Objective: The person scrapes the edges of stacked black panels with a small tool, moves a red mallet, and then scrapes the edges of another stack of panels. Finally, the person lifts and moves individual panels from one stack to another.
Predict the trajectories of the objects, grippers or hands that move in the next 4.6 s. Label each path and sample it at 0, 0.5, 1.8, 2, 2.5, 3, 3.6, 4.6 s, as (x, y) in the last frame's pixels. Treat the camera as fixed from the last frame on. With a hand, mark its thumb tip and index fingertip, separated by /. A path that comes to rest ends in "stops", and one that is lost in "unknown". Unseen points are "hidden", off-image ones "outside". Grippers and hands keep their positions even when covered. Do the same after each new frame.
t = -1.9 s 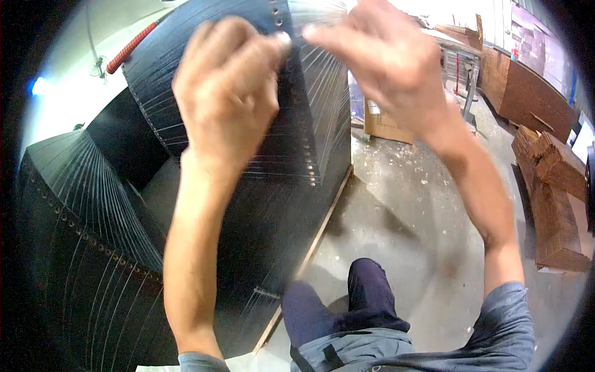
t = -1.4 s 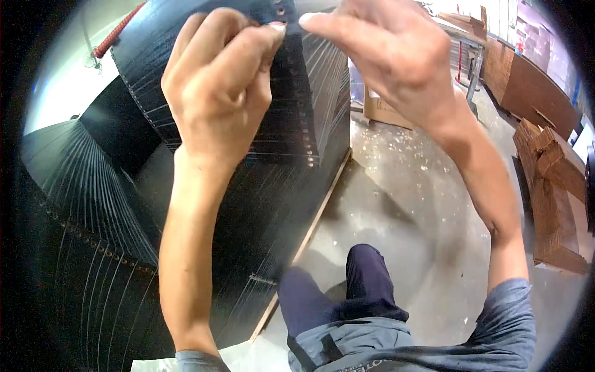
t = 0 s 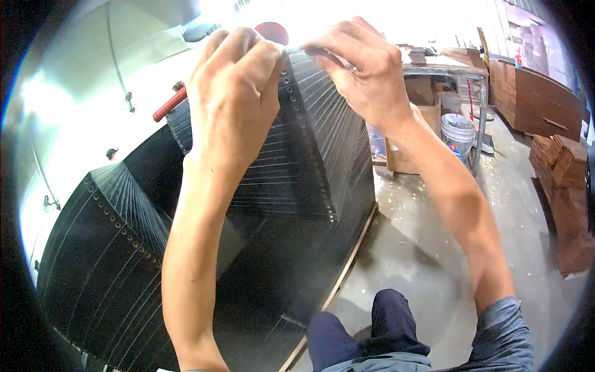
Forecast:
small dark metal scraper blade: (293, 50) (287, 51) (298, 87) (325, 153) (334, 187) (342, 225) (342, 247) (266, 209)
left hand: (278, 58)/(276, 54) (276, 60)/(273, 55) (279, 98)/(291, 91) (306, 167)/(315, 162) (318, 198)/(329, 193) (329, 234)/(337, 230) (329, 257)/(336, 248) (264, 229)/(259, 221)
right hand: (314, 55)/(307, 44) (306, 57)/(299, 48) (325, 100)/(316, 90) (344, 150)/(337, 142) (350, 184)/(345, 177) (360, 227)/(353, 217) (362, 249)/(350, 239) (310, 104)/(315, 93)

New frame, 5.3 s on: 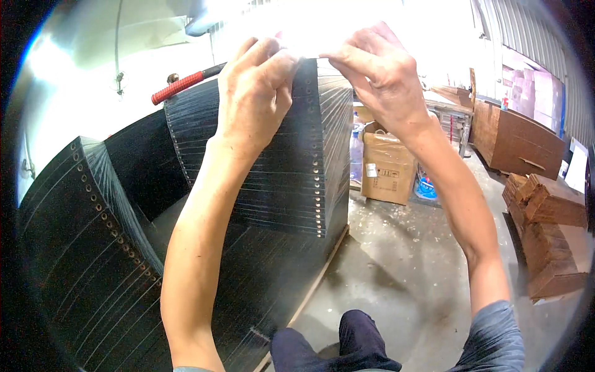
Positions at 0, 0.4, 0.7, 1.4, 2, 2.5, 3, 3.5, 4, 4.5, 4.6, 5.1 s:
small dark metal scraper blade: (310, 57) (311, 63) (312, 57) (314, 82) (323, 140) (326, 191) (332, 218) (324, 253) (323, 145) (323, 59) (325, 57) (321, 54)
left hand: (291, 63)/(299, 53) (289, 71)/(300, 61) (285, 63)/(299, 52) (292, 88)/(304, 78) (298, 144)/(314, 137) (308, 196)/(320, 188) (320, 225)/(326, 217) (309, 264)/(318, 252) (303, 153)/(308, 150) (311, 59)/(310, 55) (310, 57)/(309, 53) (304, 54)/(307, 48)
right hand: (339, 64)/(326, 53) (334, 73)/(325, 61) (334, 66)/(326, 56) (350, 98)/(331, 84) (359, 151)/(337, 137) (353, 199)/(337, 186) (355, 226)/(341, 215) (348, 261)/(332, 250) (338, 148)/(334, 140) (334, 66)/(333, 56) stops

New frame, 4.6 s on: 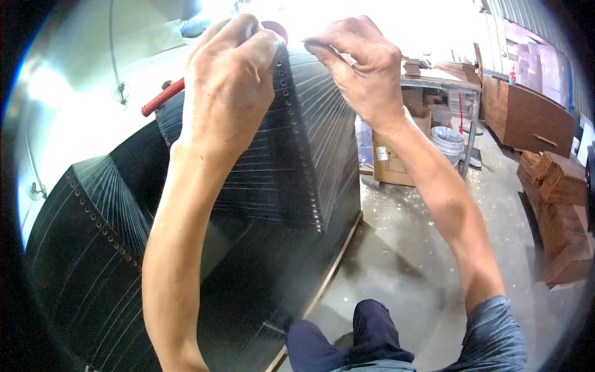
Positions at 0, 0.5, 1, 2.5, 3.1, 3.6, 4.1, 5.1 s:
small dark metal scraper blade: (294, 44) (289, 42) (291, 54) (327, 274) (286, 313) (293, 315) (302, 299) (436, 238)
left hand: (277, 47)/(274, 43) (270, 45)/(271, 39) (274, 66)/(280, 56) (314, 286)/(322, 277) (284, 320)/(282, 320) (291, 322)/(288, 321) (300, 307)/(296, 306) (434, 266)/(425, 262)
right hand: (310, 49)/(304, 38) (308, 52)/(302, 43) (312, 64)/(302, 54) (347, 275)/(337, 267) (334, 247)/(335, 224) (325, 210)/(334, 211) (346, 215)/(353, 193) (501, 278)/(478, 290)

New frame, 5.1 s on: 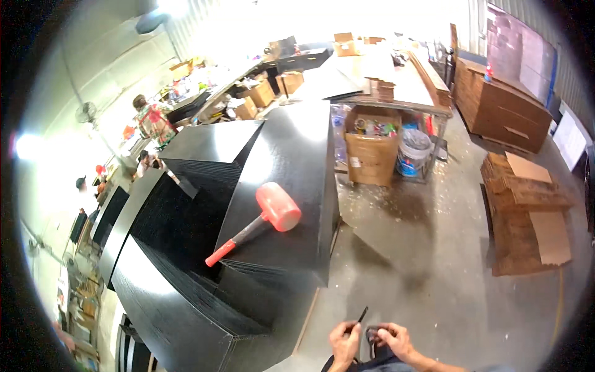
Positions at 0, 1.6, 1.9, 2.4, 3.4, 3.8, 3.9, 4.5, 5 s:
small dark metal scraper blade: (362, 317) hidden hidden hidden hidden (355, 131) (354, 128) (341, 110) (314, 115)
left hand: (359, 326)/(357, 324) (435, 205)/(433, 208) (410, 200)/(408, 203) (376, 166)/(376, 168) (365, 132)/(365, 134) (358, 132)/(356, 133) (357, 130)/(354, 131) (346, 110)/(343, 111) (318, 116)/(316, 117)
right hand: (381, 332)/(377, 329) (433, 175)/(425, 210) (424, 138)/(421, 177) (433, 102)/(449, 124) (429, 73)/(447, 92) (429, 77)/(439, 89) (424, 85)/(430, 96) (345, 105)/(340, 103) (332, 106)/(328, 103)

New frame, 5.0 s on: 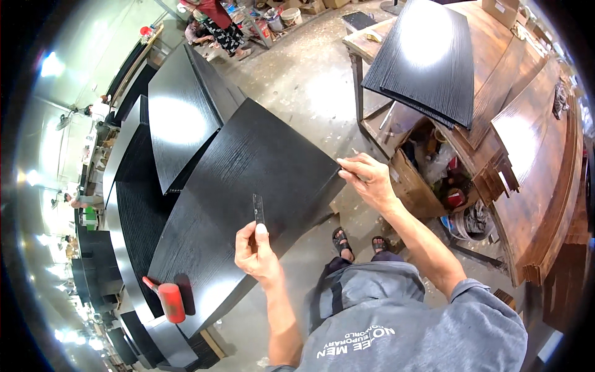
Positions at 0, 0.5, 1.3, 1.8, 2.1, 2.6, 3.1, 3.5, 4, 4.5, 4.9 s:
small dark metal scraper blade: (259, 213) (262, 209) (287, 190) (374, 217) (372, 198) (336, 161) (331, 160) (337, 162) (351, 171) (353, 190) (341, 161)
left hand: (260, 226)/(255, 224) (261, 222)/(256, 218) (283, 203)/(280, 199) (346, 222)/(350, 215) (290, 136)/(292, 122) (301, 134)/(303, 130) (305, 132)/(305, 131) (305, 131)/(304, 132) (301, 131)/(300, 133) (302, 126)/(300, 128) (302, 132)/(303, 134)
right hand: (343, 173)/(341, 160) (344, 171)/(343, 160) (344, 169)/(341, 164) (380, 206)/(372, 204) (372, 191)/(368, 189) (339, 168)/(339, 156) (338, 167)/(335, 158) (340, 167)/(342, 160) (353, 175)/(350, 173) (353, 188)/(349, 193) (340, 163)/(344, 160)

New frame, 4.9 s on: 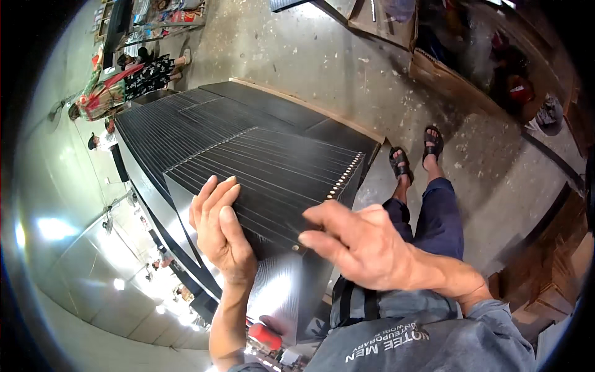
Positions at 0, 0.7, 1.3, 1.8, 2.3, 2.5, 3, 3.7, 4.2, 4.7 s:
small dark metal scraper blade: (306, 225) (288, 228) (335, 170) (321, 178) (322, 189) (322, 191) hidden hidden hidden (368, 148)
left hand: (225, 209)/(235, 190) (230, 209)/(238, 187) (224, 207)/(234, 187) (227, 209)/(236, 186) (227, 209)/(236, 187) (222, 213)/(232, 190) (213, 214)/(226, 189) (205, 218)/(219, 188) (208, 220)/(219, 190) (210, 223)/(222, 198)
right hand: (304, 234)/(313, 214) (298, 233)/(307, 226) (331, 184)/(337, 179) (324, 188)/(332, 183) (321, 201)/(330, 196) (325, 195)/(335, 190) (323, 198)/(329, 194) (365, 147)/(369, 153) (345, 165)/(348, 165) (375, 152)/(370, 144)

